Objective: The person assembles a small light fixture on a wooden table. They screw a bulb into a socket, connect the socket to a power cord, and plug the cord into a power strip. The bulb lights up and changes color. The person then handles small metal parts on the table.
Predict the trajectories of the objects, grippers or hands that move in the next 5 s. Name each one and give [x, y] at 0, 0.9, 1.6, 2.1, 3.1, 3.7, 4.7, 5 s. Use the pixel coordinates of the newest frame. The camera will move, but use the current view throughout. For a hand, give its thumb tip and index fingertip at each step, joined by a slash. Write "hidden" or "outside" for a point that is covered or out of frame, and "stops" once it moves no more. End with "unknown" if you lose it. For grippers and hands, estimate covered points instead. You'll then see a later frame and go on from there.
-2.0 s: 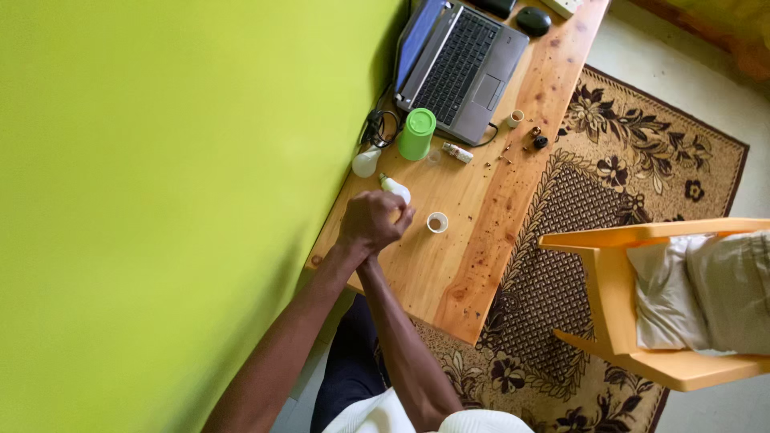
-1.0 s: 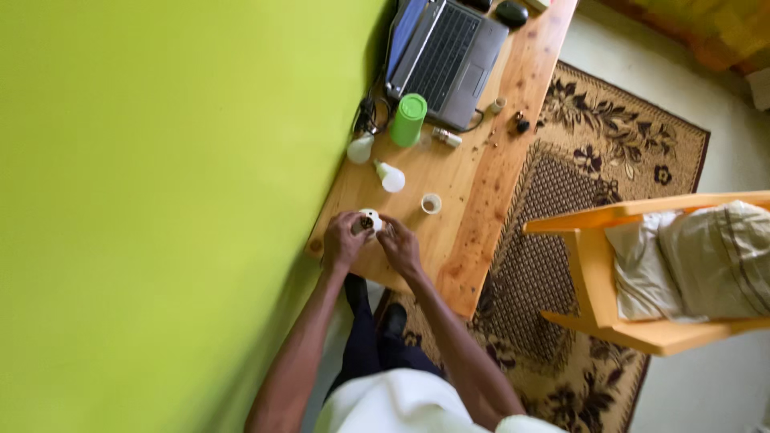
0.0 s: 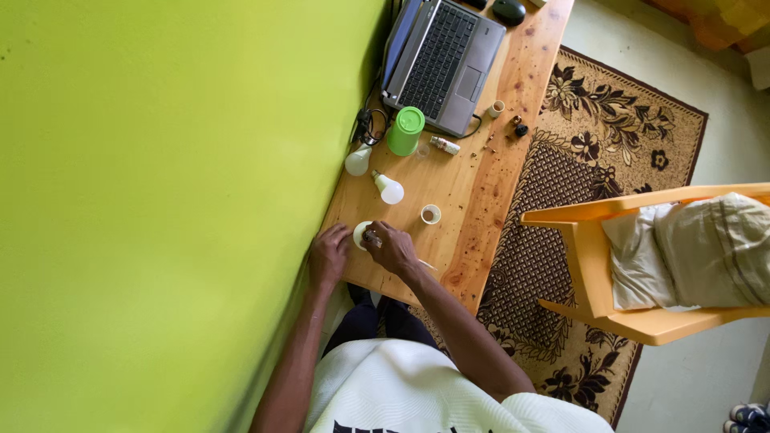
white round lamp socket: [365, 235] [373, 234] [366, 226] [362, 228] [362, 228] [362, 228] [386, 232] [387, 235]
white plastic socket collar: [431, 214] [431, 214] [431, 214] [439, 213] [453, 210] [460, 203] [425, 224] [415, 227]
clear-handled screwdriver: [375, 239] [375, 238] [448, 238] [444, 234] [437, 227] [436, 227] [416, 216] [419, 221]
thin twisted power cord: hidden [348, 231] [346, 249] [346, 249] [346, 249] [346, 249] [346, 249] hidden
left hand: [349, 243]/[347, 229] [347, 233]/[343, 236] [378, 234]/[371, 222] [439, 222]/[435, 203] [405, 226]/[388, 217] [407, 223]/[389, 199] [408, 236]/[393, 219] [402, 243]/[396, 214]
right hand: [362, 243]/[369, 228] [362, 242]/[375, 233] [428, 227]/[443, 228] [448, 212]/[440, 227] [428, 228]/[426, 229] [429, 227]/[426, 228] [404, 221]/[401, 212] [404, 232]/[404, 222]

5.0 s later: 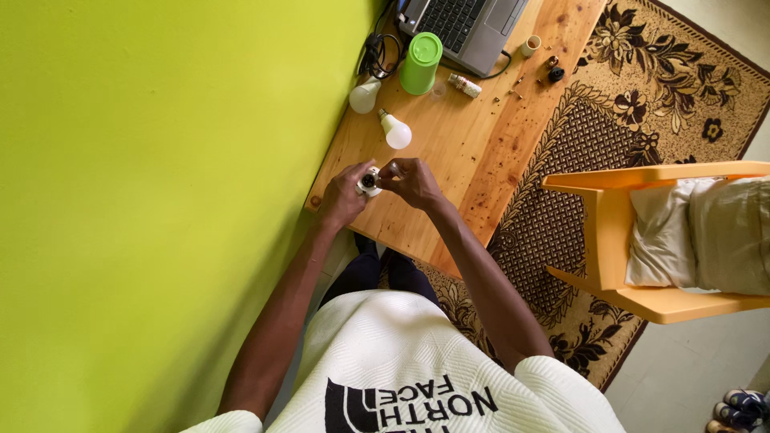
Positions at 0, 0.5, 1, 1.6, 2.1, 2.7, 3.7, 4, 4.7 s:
clear-handled screwdriver: [397, 172] [390, 183] [391, 189] [393, 192] [402, 203] [390, 196] [399, 253] [389, 250] [394, 249]
left hand: [375, 193]/[373, 160] [360, 172]/[362, 166] [363, 179]/[362, 177] [368, 180]/[366, 175] [366, 179]/[358, 174] [363, 185]/[359, 181] [351, 179]/[357, 173] [365, 179]/[365, 165] [355, 168]/[367, 160]
right hand: [379, 181]/[380, 170] [371, 194]/[383, 177] [386, 193]/[380, 172] [387, 194]/[386, 175] [389, 199]/[391, 186] [390, 199]/[385, 177] [401, 208]/[395, 184] [391, 199]/[389, 179] [401, 198]/[399, 176]

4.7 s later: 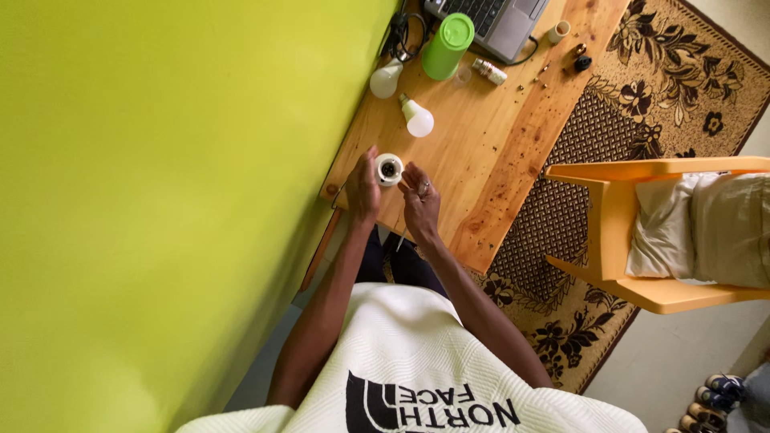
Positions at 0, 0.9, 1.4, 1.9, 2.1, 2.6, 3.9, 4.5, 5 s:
white LED bulb: [416, 118] [416, 118] [416, 118] [416, 118] [416, 118] [416, 118] [416, 118] [419, 115] [439, 145]
clear-handled screwdriver: [402, 239] [394, 246] [397, 244] [397, 242] [403, 237] hidden hidden hidden [435, 207]
left hand: [363, 157]/[374, 148] [378, 165]/[383, 157] [381, 165]/[378, 150] [379, 168]/[378, 158] [400, 185]/[380, 173] [395, 182]/[389, 163] [389, 180]/[381, 160] stops
right hand: [409, 187]/[407, 165] [403, 195]/[400, 176] [402, 192]/[397, 174] [400, 192]/[397, 169] [403, 184]/[396, 171] [399, 189]/[395, 170] [415, 172]/[412, 158] [407, 128]/[429, 116] [445, 146]/[430, 150]

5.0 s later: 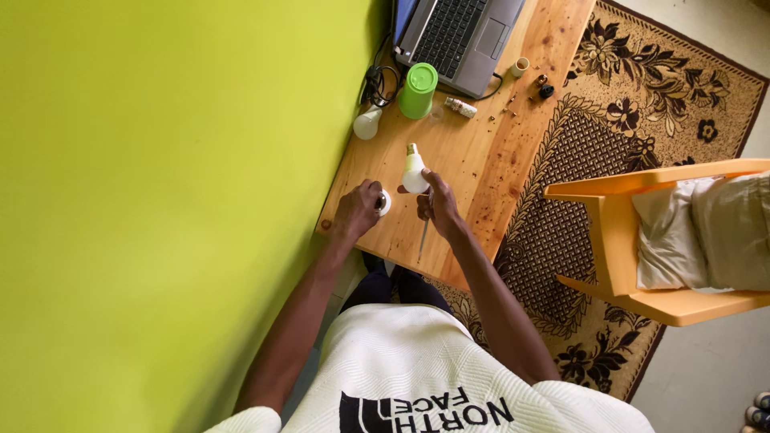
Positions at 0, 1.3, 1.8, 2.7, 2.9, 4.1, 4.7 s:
white round lamp socket: [381, 203] [412, 207] [412, 207] [412, 207] [412, 207] [387, 207] [382, 204]
white LED bulb: [415, 172] [380, 204] [382, 184] [375, 194] [374, 193] [370, 201] [369, 203]
left hand: [377, 211]/[376, 189] [364, 192]/[374, 207] [374, 182]/[373, 171] [362, 195]/[361, 180] [363, 196]/[360, 179] [387, 201]/[352, 203] [384, 212]/[357, 195]
right hand: [426, 172]/[415, 179] [407, 187]/[394, 193] [404, 191]/[408, 177] [396, 204]/[401, 189] [396, 206]/[402, 191] [384, 216]/[384, 196] [385, 215]/[383, 195]

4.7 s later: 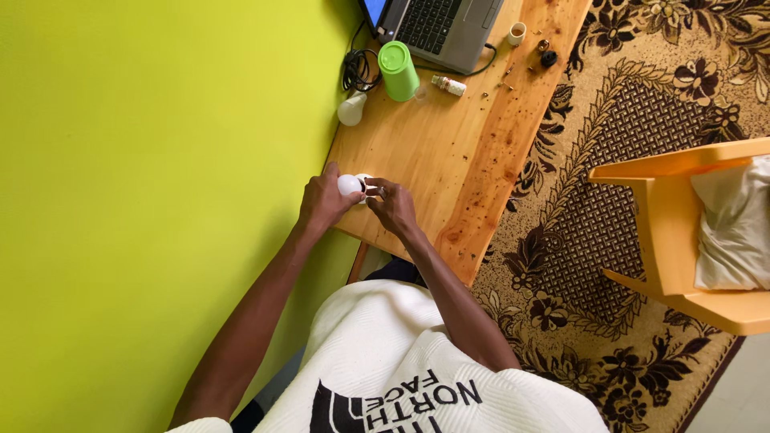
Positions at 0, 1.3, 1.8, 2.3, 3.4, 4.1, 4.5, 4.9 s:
white LED bulb: [349, 186] [377, 128] stops
small slim bulb with metal base: [449, 84] [449, 84] [449, 81] [375, 193] hidden hidden hidden hidden
clear-handled screwdriver: hidden hidden [511, 141] [409, 264] [410, 243] stops
left hand: [364, 196]/[339, 179] [389, 141]/[364, 124] [352, 144]/[333, 131] [385, 215]/[376, 194] [365, 186]/[358, 185] [356, 188]/[367, 186] [368, 188]/[365, 183] [369, 184]/[364, 179]
right hand: [369, 200]/[369, 181] [454, 134]/[456, 135] [458, 94]/[465, 84] [390, 199]/[386, 210] [394, 203]/[391, 202] stops

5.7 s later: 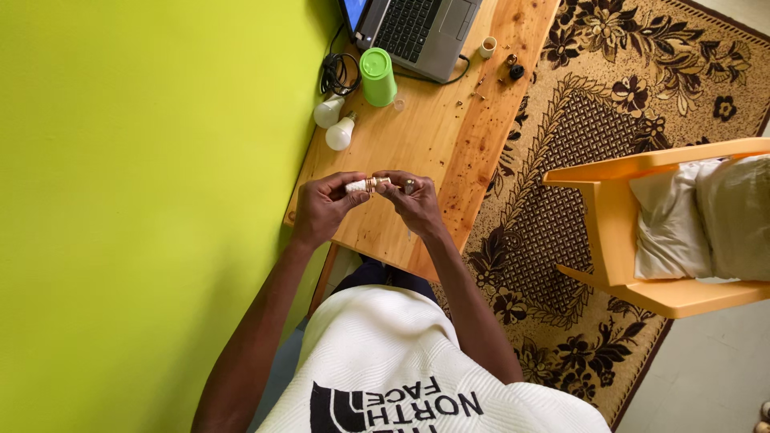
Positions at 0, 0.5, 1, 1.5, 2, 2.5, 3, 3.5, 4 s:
small slim bulb with metal base: [366, 185] [377, 195] [375, 193] [376, 191] [370, 128] [349, 138] stops
clear-handled screwdriver: [409, 231] [414, 235] [416, 237] [426, 238] [422, 225] [421, 189] [419, 255] [341, 319] hidden
thin twisted power cord: [302, 212] [302, 212] [302, 212] [302, 212] [302, 212] [302, 212] [312, 234] [308, 256] [323, 273]
left hand: [366, 194]/[366, 177] [381, 201]/[385, 184] [375, 203]/[378, 185] [378, 197]/[371, 183] [377, 142]/[365, 131] [328, 229]/[323, 223] [312, 246]/[309, 244] [310, 294]/[317, 303] [328, 320]/[333, 319]
right hand: [382, 184]/[376, 178] [399, 180]/[391, 199] [398, 179]/[391, 208] [399, 179]/[391, 199] [442, 188]/[433, 190] [443, 172]/[435, 179] [427, 220]/[419, 227] [316, 270]/[315, 276] [361, 159]/[355, 161]

